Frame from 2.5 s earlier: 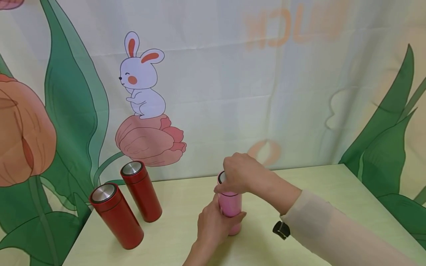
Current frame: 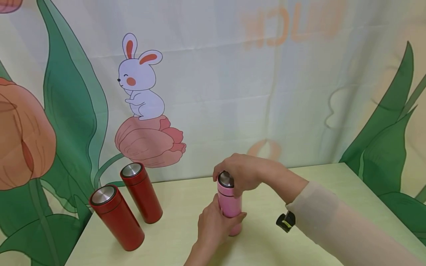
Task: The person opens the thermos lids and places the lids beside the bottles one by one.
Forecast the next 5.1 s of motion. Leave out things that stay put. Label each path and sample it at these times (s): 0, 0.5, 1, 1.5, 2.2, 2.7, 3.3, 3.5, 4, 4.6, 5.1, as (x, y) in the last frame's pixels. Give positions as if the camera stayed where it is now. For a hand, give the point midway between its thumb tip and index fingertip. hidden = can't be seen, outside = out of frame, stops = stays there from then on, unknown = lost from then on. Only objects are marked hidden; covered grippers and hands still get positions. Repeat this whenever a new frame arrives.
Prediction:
pink thermos lid: (226, 184) (227, 183) (225, 181) (224, 182) (224, 183) (224, 184) (225, 184) (226, 184) (227, 183) (228, 179) (231, 173)

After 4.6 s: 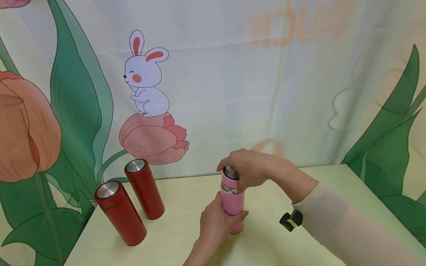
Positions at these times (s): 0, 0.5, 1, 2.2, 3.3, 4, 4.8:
pink thermos lid: (231, 177) (235, 171) (244, 169) (255, 181) (256, 193) (257, 200) (258, 203)
right hand: (222, 175) (225, 171) (231, 170) (240, 179) (241, 188) (243, 193) (243, 196)

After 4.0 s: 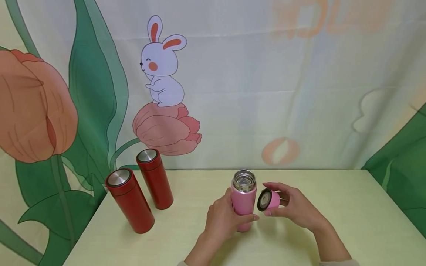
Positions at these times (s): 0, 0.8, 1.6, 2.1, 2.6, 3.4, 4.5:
pink thermos bottle: (244, 202) (243, 202) (244, 203) (244, 203) (244, 199) (256, 185) (271, 169)
pink thermos lid: (268, 200) (269, 203) (269, 205) (269, 207) (269, 209) (283, 198) (298, 182)
left hand: (240, 198) (240, 198) (240, 199) (238, 201) (240, 197) (249, 185) (262, 169)
right hand: (254, 191) (254, 194) (256, 198) (257, 199) (257, 199) (269, 190) (281, 174)

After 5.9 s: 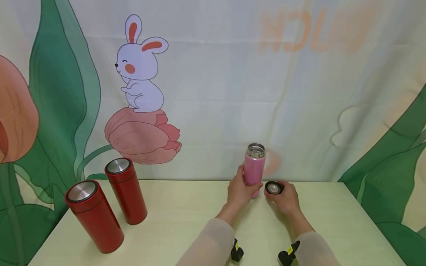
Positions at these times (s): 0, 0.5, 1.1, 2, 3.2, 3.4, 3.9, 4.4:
left hand: (245, 170) (245, 168) (239, 174) (209, 201) (156, 227) (146, 229) (118, 230) (100, 222)
right hand: (261, 181) (260, 179) (263, 184) (249, 198) (178, 219) (167, 222) (145, 224) (130, 225)

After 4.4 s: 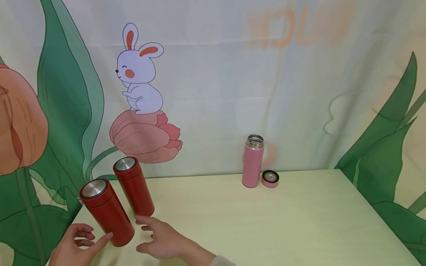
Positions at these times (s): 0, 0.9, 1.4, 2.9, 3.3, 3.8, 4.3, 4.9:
red thermos with steel-topped lid: (108, 213) (108, 212) (108, 212) (146, 213) (165, 208) (186, 203) (205, 201) (220, 197)
left hand: (111, 219) (120, 207) (120, 207) (152, 205) (168, 200) (187, 198) (203, 195) (215, 193)
right hand: (139, 219) (132, 222) (132, 221) (159, 210) (173, 206) (191, 203) (206, 200) (218, 197)

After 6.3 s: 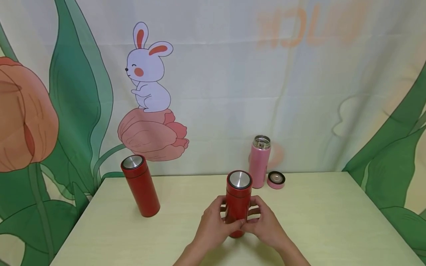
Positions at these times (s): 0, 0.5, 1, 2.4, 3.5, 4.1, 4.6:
right hand: (232, 204) (231, 205) (231, 206) (234, 183) (226, 184) stops

